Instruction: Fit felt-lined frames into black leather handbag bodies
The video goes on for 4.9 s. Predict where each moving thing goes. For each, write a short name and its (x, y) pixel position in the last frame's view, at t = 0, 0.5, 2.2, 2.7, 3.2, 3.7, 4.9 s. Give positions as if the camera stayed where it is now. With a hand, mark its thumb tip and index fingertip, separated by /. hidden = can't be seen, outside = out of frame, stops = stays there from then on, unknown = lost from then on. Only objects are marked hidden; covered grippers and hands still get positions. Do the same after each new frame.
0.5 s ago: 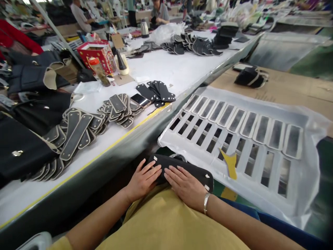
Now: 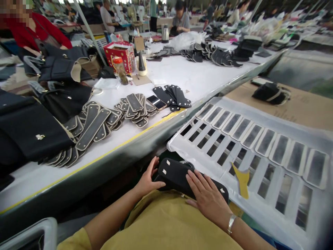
black leather handbag body: (188, 182) (187, 180) hidden hidden (192, 190) stops
left hand: (164, 183)/(156, 158) (164, 173)/(162, 159) unknown
right hand: (186, 197)/(185, 176) (173, 176)/(176, 160) unknown

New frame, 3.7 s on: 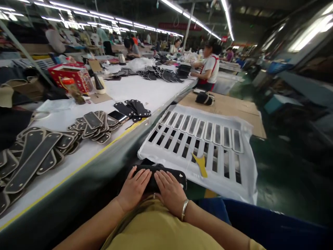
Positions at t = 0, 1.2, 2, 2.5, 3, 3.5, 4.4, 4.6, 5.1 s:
black leather handbag body: (156, 181) (157, 181) (154, 181) (153, 185) (154, 182) (153, 184) (148, 179) (151, 178) (152, 176)
left hand: (149, 186)/(152, 174) (178, 202)/(183, 184) (131, 171)/(132, 167) (130, 172)/(132, 167) (149, 192)/(154, 169) (148, 193)/(153, 168) (143, 186)/(143, 164) (144, 189)/(147, 164) (147, 185)/(150, 165)
right hand: (155, 194)/(155, 175) (187, 178)/(184, 173) (134, 197)/(137, 174) (160, 198)/(164, 175) (160, 194)/(161, 170) (157, 196)/(159, 171) (145, 186)/(146, 170) (144, 183)/(146, 167) (157, 186)/(155, 166)

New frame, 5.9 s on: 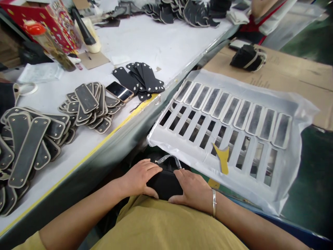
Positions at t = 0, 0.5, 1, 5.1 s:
black leather handbag body: (165, 185) (166, 183) (173, 186) (133, 163)
left hand: (160, 199)/(163, 171) (162, 176)/(163, 173) (143, 168)/(149, 156) (98, 167)/(103, 154)
right hand: (170, 200)/(175, 178) (165, 179)/(173, 177) (210, 170)/(199, 162) (223, 215)/(215, 203)

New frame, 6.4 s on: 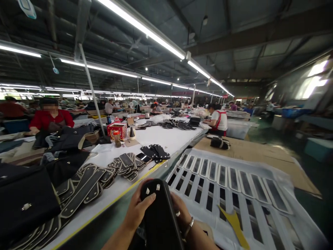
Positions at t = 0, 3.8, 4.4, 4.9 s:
black leather handbag body: (160, 219) hidden (201, 234) (199, 226)

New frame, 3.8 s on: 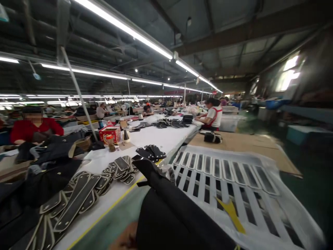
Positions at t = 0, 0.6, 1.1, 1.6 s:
black leather handbag body: hidden (198, 225) (195, 218) (188, 199)

